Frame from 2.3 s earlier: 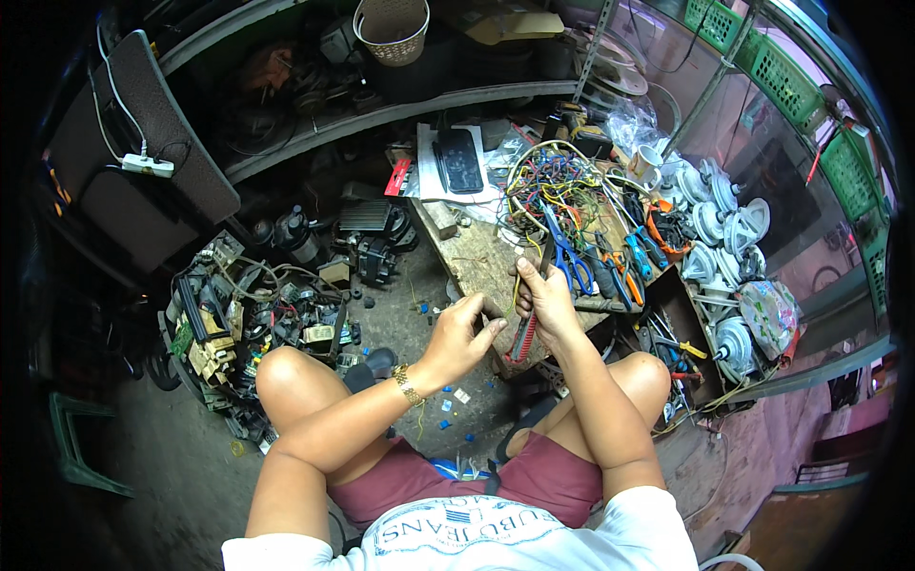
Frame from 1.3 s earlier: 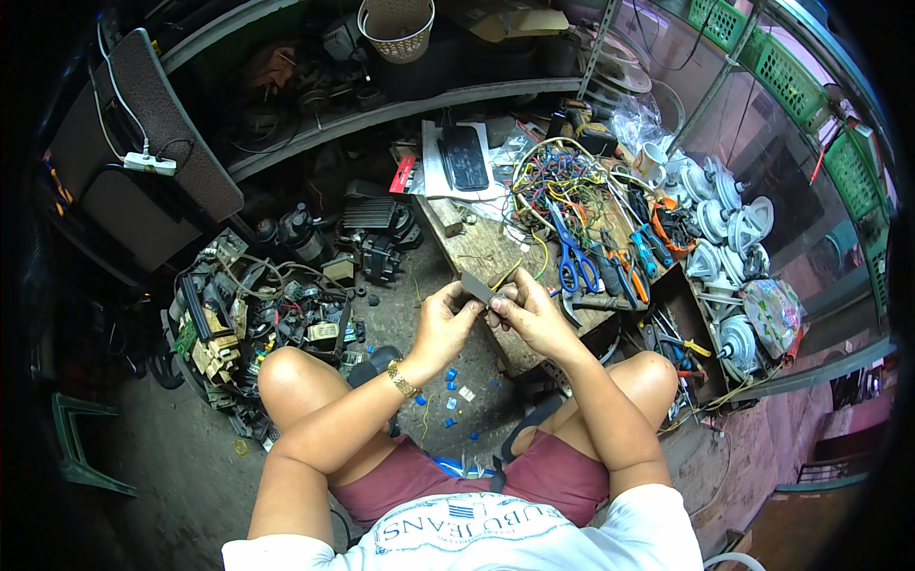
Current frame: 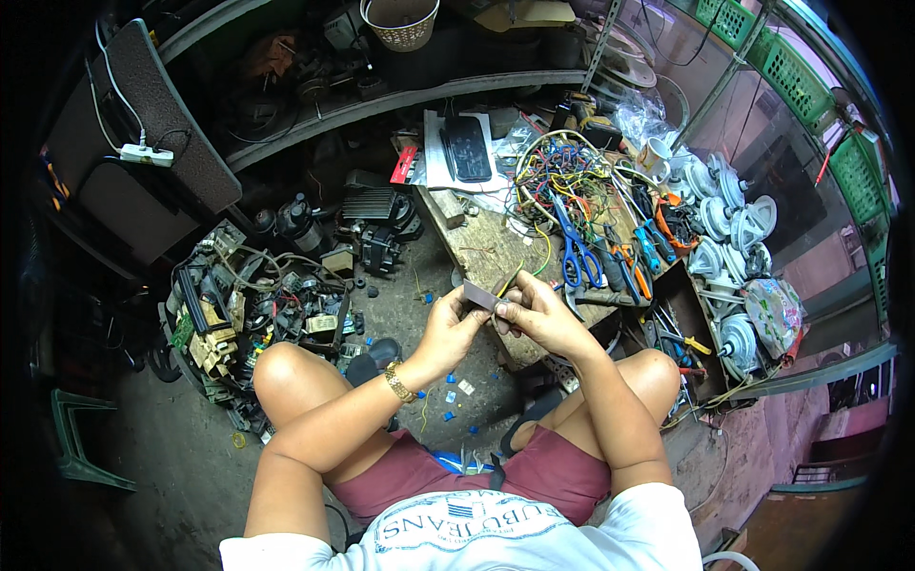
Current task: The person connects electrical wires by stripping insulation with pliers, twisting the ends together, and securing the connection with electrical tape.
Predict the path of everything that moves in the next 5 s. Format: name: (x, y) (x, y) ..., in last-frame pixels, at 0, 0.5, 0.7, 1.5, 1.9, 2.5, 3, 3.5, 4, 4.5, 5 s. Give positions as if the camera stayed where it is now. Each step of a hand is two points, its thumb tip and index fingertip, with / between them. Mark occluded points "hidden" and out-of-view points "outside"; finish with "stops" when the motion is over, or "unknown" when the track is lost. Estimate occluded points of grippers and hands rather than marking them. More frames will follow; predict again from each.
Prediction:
red-handled utility knife: (515, 311) (521, 311) (523, 311) (528, 311) (533, 307) (541, 303) (547, 296) (533, 304) (526, 246) (470, 140) (477, 139)
short yellow-green wire: (506, 284) (513, 286) (512, 287) (508, 303) (509, 303) (504, 293) (499, 302) (510, 286) (329, 186) (310, 180) (317, 180)
left hand: (493, 307)/(493, 303) (495, 311)/(497, 304) (498, 312)/(500, 302) (497, 321)/(504, 315) (493, 324)/(508, 318) (483, 307)/(486, 311) (496, 310)/(494, 312) (504, 315)/(503, 323) (325, 206)/(340, 222) (304, 198)/(321, 213) (308, 198)/(325, 212)
right hand: (498, 306)/(501, 295) (503, 304)/(504, 296) (505, 303)/(505, 298) (511, 298)/(509, 293) (516, 301)/(514, 288) (502, 312)/(520, 255) (521, 293)/(520, 281) (540, 251)/(543, 257) (494, 228)/(495, 215) (453, 145)/(489, 127) (455, 144)/(496, 121)

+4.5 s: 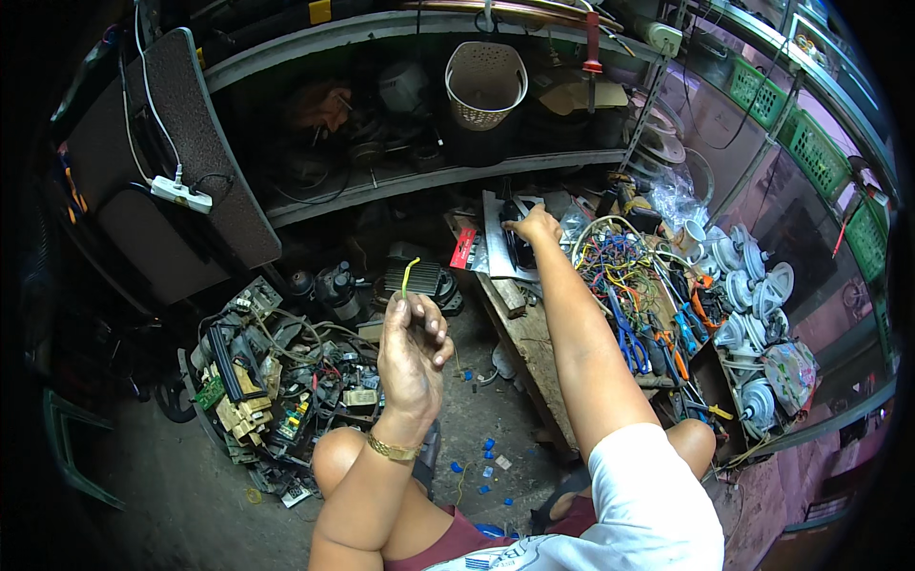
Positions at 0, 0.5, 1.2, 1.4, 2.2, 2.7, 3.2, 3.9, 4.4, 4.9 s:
red-handled utility knife: (526, 223) (532, 221) (602, 322) (593, 371) (604, 371) (600, 369) (606, 365) (642, 373) (622, 371) (600, 380)
short yellow-green wire: (406, 278) (412, 278) (535, 317) (565, 352) (597, 352) (587, 362) (586, 368) (589, 380) (584, 382) (568, 369)
left hand: (399, 298)/(418, 315) (402, 297)/(421, 314) (524, 336)/(533, 349) (555, 360)/(561, 373) (574, 382)/(579, 385) (570, 389)/(567, 394) (573, 395)/(570, 398) (567, 400)/(565, 412) (578, 394)/(575, 391) (565, 377)/(567, 376)
right hand: (511, 228)/(545, 211) (512, 226)/(550, 203) (603, 304)/(592, 300) (594, 359)/(581, 341) (598, 368)/(592, 356) (594, 365)/(592, 351) (599, 362)/(599, 340) (613, 375)/(613, 371) (598, 377)/(595, 374) (600, 370)/(587, 352)

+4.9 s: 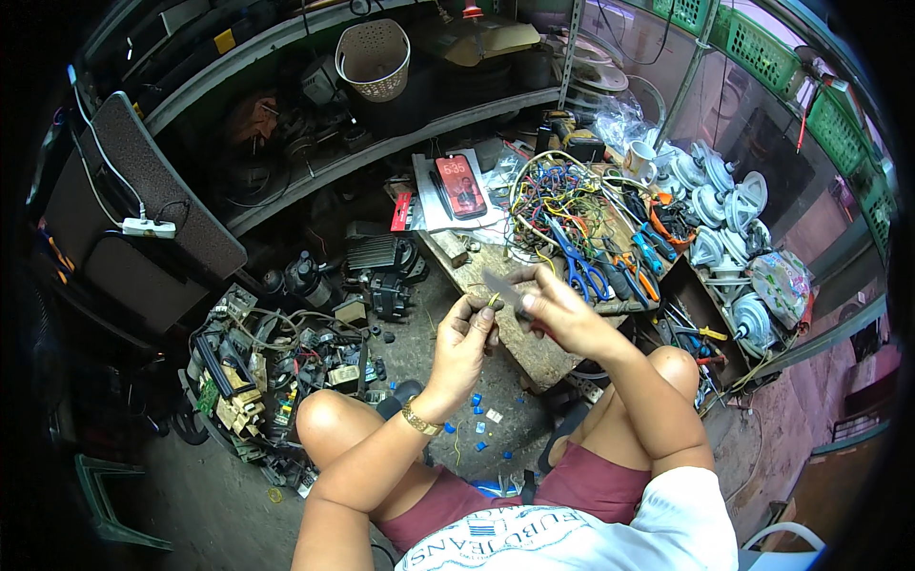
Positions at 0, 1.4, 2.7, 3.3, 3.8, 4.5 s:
red-handled utility knife: (529, 307) (611, 261) (520, 334) (533, 328) (528, 332) (572, 302)
short yellow-green wire: (493, 301) hidden (508, 321) hidden hidden (504, 322)
left hand: (491, 309)/(496, 309) (505, 346)/(507, 343) (515, 338)/(515, 333) (495, 327)/(496, 321) (501, 333)/(504, 328) (496, 324)/(500, 333)
right hand: (523, 296)/(512, 281) (604, 233)/(592, 209) (514, 332)/(509, 316) (520, 333)/(517, 298) (511, 339)/(515, 309) (539, 312)/(533, 288)

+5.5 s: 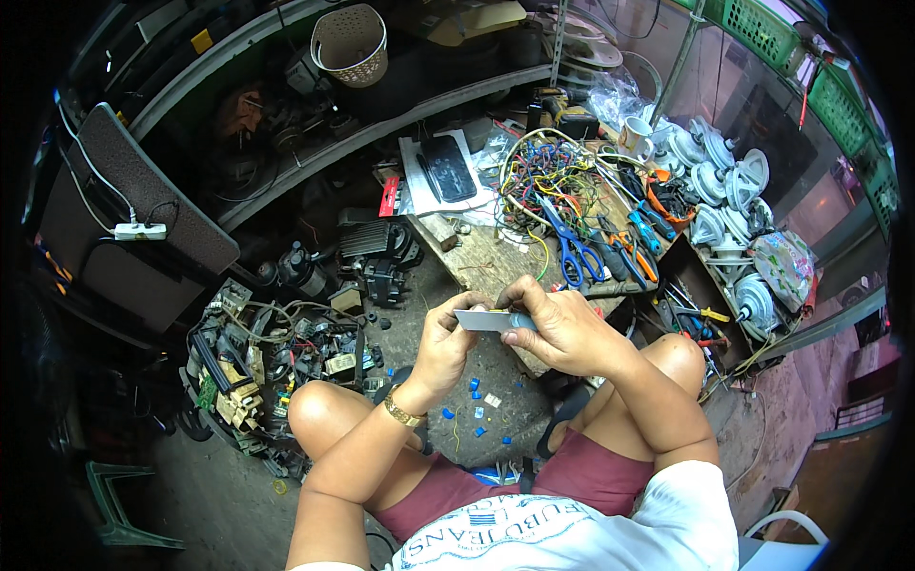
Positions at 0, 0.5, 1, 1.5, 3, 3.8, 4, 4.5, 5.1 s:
red-handled utility knife: (526, 321) (525, 321) (530, 343) (527, 343) (545, 315) (534, 315) (531, 316) (520, 316) (482, 304)
short yellow-green wire: hidden hidden (491, 321) (493, 315) (476, 299) (494, 301) (489, 301) (468, 294) (455, 291)
left hand: (482, 311)/(493, 310) (490, 321)/(497, 318) (490, 321)/(476, 312) (493, 318)/(487, 307) (457, 287)/(462, 283) (485, 298)/(489, 294) (473, 292)/(479, 290) (444, 268)/(452, 270) (447, 265)/(447, 269)
right hand: (506, 336)/(508, 297) (503, 332)/(508, 299) (523, 308)/(496, 320) (522, 301)/(496, 313) (522, 292)/(509, 287) (507, 294)/(510, 298) (502, 297)/(503, 303) (486, 309)/(491, 319) (461, 298)/(463, 304)

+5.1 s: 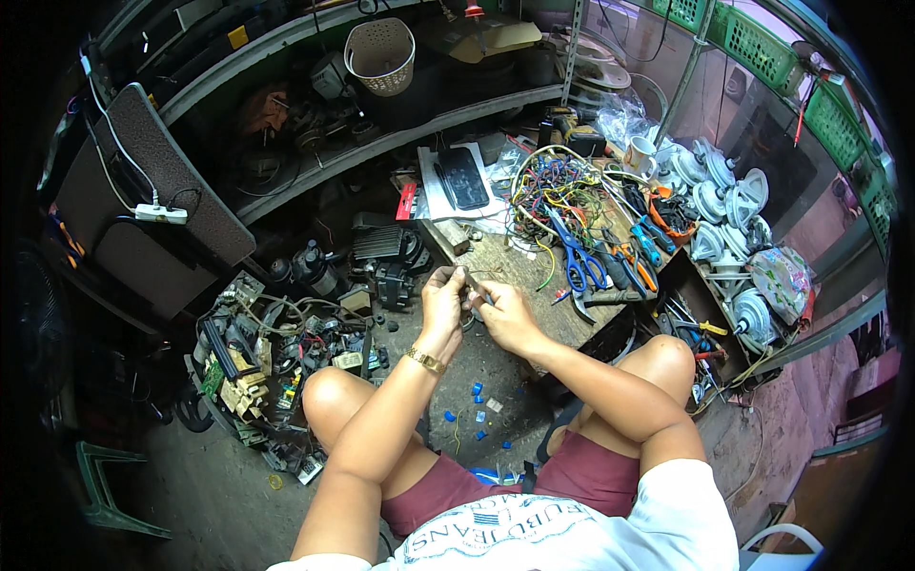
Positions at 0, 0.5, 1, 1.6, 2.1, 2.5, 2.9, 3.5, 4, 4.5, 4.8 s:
red-handled utility knife: (493, 303) (502, 294) (526, 286) (540, 289) (544, 292) (519, 309) (508, 304) (510, 304) (516, 307) stops
short yellow-green wire: (469, 290) (471, 288) (487, 269) (502, 290) (507, 291) (503, 302) (500, 281) (502, 284) (505, 290) stops
left hand: (462, 266)/(462, 270) (457, 265)/(455, 258) (476, 279)/(473, 282) (489, 299)/(492, 279) (504, 302)/(503, 300) (482, 298)/(481, 295) (487, 300)/(488, 289) (485, 304)/(489, 295) (496, 312)/(496, 304) stops
right hand: (474, 296)/(476, 303) (480, 291)/(486, 294) (489, 284)/(507, 270) (506, 288)/(512, 288) (513, 274)/(516, 281) (509, 293)/(504, 282) (496, 299)/(494, 287) (503, 302)/(500, 289) (507, 302)/(501, 277) (506, 315)/(497, 292) (508, 314)/(506, 301)

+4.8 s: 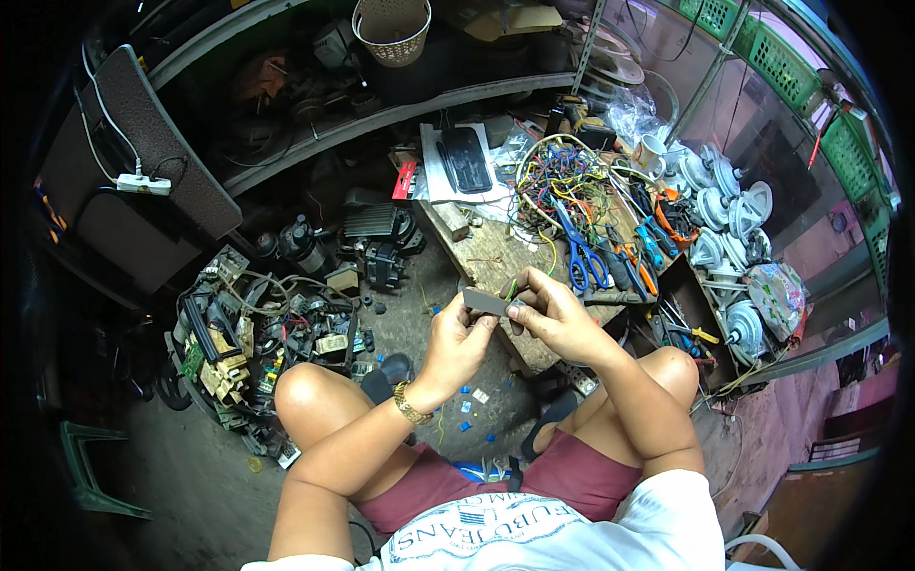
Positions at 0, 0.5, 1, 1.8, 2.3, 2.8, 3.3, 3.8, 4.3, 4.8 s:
red-handled utility knife: (519, 311) (526, 309) (536, 304) (536, 315) (537, 313) (565, 310) (536, 314) (537, 311) (572, 315) (551, 311)
short yellow-green wire: (510, 290) (515, 291) (507, 286) (526, 297) (527, 299) (514, 294) (513, 288) (498, 290) hidden hidden
left hand: (493, 314)/(496, 305) (497, 316)/(501, 307) (487, 310)/(489, 308) (502, 323)/(503, 326) (504, 327)/(510, 318) (510, 315)/(511, 308) (498, 310)/(493, 298) (492, 309)/(492, 318) (466, 283)/(476, 292) (505, 324)/(498, 326)
right hand: (509, 311)/(508, 296) (517, 306)/(516, 292) (522, 305)/(511, 279) (528, 313)/(521, 307) (531, 307)/(525, 301) (526, 307)/(519, 284) (520, 315)/(522, 288) (525, 314)/(519, 294) (557, 323)/(548, 320) (528, 319)/(524, 311)

